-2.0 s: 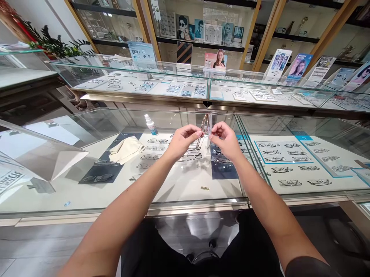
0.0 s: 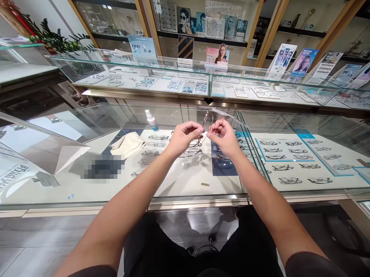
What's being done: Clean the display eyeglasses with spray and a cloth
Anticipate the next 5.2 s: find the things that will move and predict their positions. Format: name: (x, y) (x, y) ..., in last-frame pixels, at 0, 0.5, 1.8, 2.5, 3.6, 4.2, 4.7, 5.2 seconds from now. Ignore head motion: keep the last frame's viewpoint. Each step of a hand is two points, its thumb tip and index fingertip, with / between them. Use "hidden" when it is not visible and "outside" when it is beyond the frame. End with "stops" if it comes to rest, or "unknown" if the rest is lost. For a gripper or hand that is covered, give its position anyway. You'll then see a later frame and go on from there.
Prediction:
thin metal-framed eyeglasses: (203, 129) (205, 126) (205, 129) (204, 129) (218, 121) (206, 130) (201, 132) (215, 122)
small spray bottle: (151, 120) (151, 120) (151, 120) (151, 120) (172, 118) (177, 129) (189, 134) (196, 139)
left hand: (205, 130)/(201, 131) (202, 126)/(198, 128) (206, 133)/(204, 133) (205, 131)/(205, 133) (175, 112)/(178, 116) (164, 105)/(181, 135) (193, 120)/(192, 140) (203, 127)/(195, 147)
right hand: (207, 134)/(217, 129) (215, 128)/(221, 127) (208, 135)/(216, 133) (199, 138)/(198, 135) (214, 126)/(209, 129) (207, 131)/(203, 139) (203, 134)/(200, 143) (217, 122)/(210, 129)

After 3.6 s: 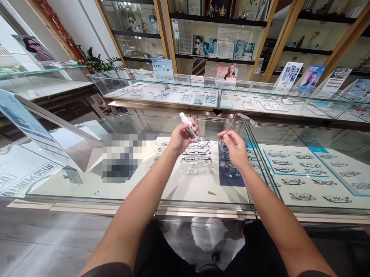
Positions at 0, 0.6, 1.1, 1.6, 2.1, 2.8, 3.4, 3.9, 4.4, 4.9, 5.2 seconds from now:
thin metal-framed eyeglasses: (228, 131) (217, 138) (213, 140) (225, 132) (224, 134) (224, 135) (220, 136) (210, 138) (209, 140) stops
small spray bottle: (188, 127) (193, 136) (202, 141) (207, 146) (204, 139) (171, 130) stops
left hand: (191, 122)/(192, 125) (183, 116)/(194, 142) (206, 129)/(203, 147) (214, 136)/(205, 153) (207, 129)/(206, 143) (175, 132)/(172, 130) (208, 131)/(207, 131) (213, 140)/(209, 138) stops
right hand: (224, 135)/(220, 137) (218, 139)/(214, 146) (214, 142)/(211, 150) (227, 132)/(221, 137) (225, 134)/(220, 139) (223, 141)/(224, 145) (217, 142)/(219, 146) (212, 148)/(212, 152) (211, 148)/(209, 152) stops

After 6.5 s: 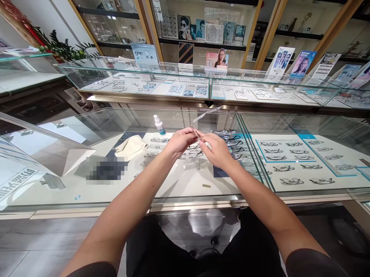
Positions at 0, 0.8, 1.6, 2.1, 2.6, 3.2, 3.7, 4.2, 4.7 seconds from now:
thin metal-framed eyeglasses: (198, 135) (197, 136) (198, 137) (215, 127) (213, 128) (212, 130) (210, 131) stops
cream cleaning cloth: (131, 148) (131, 148) (131, 148) (131, 148) (131, 148) (121, 153) (118, 156) (116, 159) (94, 173)
left hand: (200, 136)/(197, 134) (200, 133)/(196, 130) (200, 134)/(196, 133) (147, 115)/(146, 117) (134, 154)/(129, 144) (127, 144)/(116, 144) unknown
right hand: (200, 142)/(201, 149) (199, 143)/(198, 150) (199, 144)/(198, 150) (214, 128)/(211, 134) (213, 130)/(211, 136) (212, 131)/(209, 138) (210, 133)/(207, 139) stops

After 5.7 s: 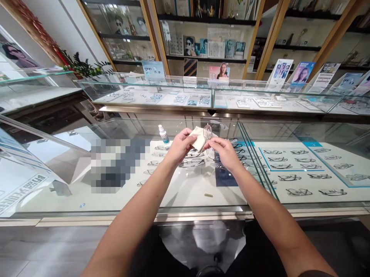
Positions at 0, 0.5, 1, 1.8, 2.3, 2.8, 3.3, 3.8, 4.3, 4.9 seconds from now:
thin metal-framed eyeglasses: (209, 140) (207, 140) (206, 141) (203, 146) (202, 146) (202, 145) (219, 132) (225, 129) (223, 131) (203, 146)
cream cleaning cloth: (198, 139) (199, 139) (198, 142) (206, 142) (206, 143) (205, 145) (201, 145) (211, 152) (206, 147) (204, 140)
left hand: (200, 136)/(192, 139) (199, 135)/(200, 134) (204, 139)/(200, 135) (205, 138)/(205, 141) (200, 135)/(205, 142) (200, 132)/(201, 143) (199, 130)/(204, 135) (211, 142)/(211, 153) (204, 135)/(210, 143) (202, 138)/(205, 144)
right hand: (208, 142)/(206, 150) (205, 143)/(203, 151) (203, 145)/(202, 154) (203, 146)/(202, 155) (205, 146)/(204, 154) (198, 149)/(199, 158) (220, 133)/(216, 138) (223, 129)/(218, 136) (223, 129)/(218, 136) (206, 145)/(205, 154)

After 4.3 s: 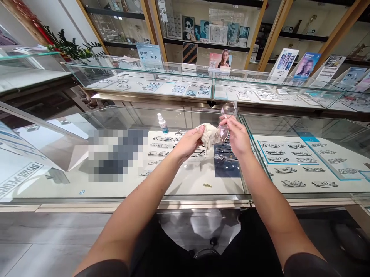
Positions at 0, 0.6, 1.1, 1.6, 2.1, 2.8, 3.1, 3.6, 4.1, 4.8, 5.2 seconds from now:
thin metal-framed eyeglasses: (225, 121) (204, 135) (201, 134) (202, 135) (219, 122) (212, 124) stops
cream cleaning cloth: (209, 135) (209, 128) (204, 132) (207, 133) (204, 131) (208, 142) (207, 143) (209, 142) (209, 144) (211, 143) (205, 148)
left hand: (206, 125)/(211, 134) (205, 127)/(207, 134) (197, 118)/(199, 132) (204, 124)/(202, 129) (199, 120)/(203, 123) (211, 130)/(211, 140) (212, 132)/(210, 140) (216, 138)/(214, 137) (216, 133)/(215, 131) (217, 139)/(217, 132) (205, 125)/(203, 140)
right hand: (226, 119)/(220, 126) (208, 135)/(206, 144) (199, 138)/(197, 147) (200, 139)/(199, 140) (221, 124)/(216, 126) (212, 127)/(208, 128) (210, 129)/(205, 129) (211, 128)/(206, 130) (210, 127)/(204, 128) (214, 127)/(209, 128) (215, 128)/(212, 128)

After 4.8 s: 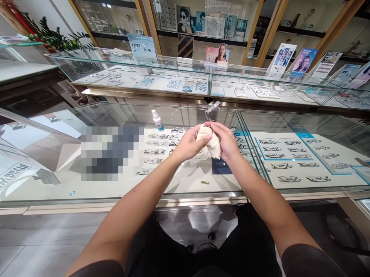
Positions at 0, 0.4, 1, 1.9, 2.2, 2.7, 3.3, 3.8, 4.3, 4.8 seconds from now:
thin metal-framed eyeglasses: (211, 122) (209, 123) (202, 136) (202, 143) (201, 145) (202, 143) (204, 140) (209, 129) (208, 128) (210, 127)
cream cleaning cloth: (209, 141) (202, 145) (202, 144) (202, 129) (200, 133) (198, 129) (195, 135) (209, 142) (208, 145) (204, 148)
left hand: (215, 136)/(214, 129) (202, 122)/(200, 137) (200, 123)/(202, 133) (205, 133)/(204, 129) (207, 128)/(202, 132) (206, 132)/(201, 130) (195, 117)/(197, 126) (214, 133)/(208, 142) (215, 136)/(211, 136) (213, 132)/(202, 142)
right hand: (211, 124)/(207, 125) (212, 125)/(209, 125) (214, 125)/(210, 126) (203, 136)/(204, 137) (201, 140)/(200, 140) (204, 135)/(205, 137) (209, 130)/(208, 130) (212, 125)/(213, 125) (208, 127)/(208, 127) (209, 127)/(210, 129)

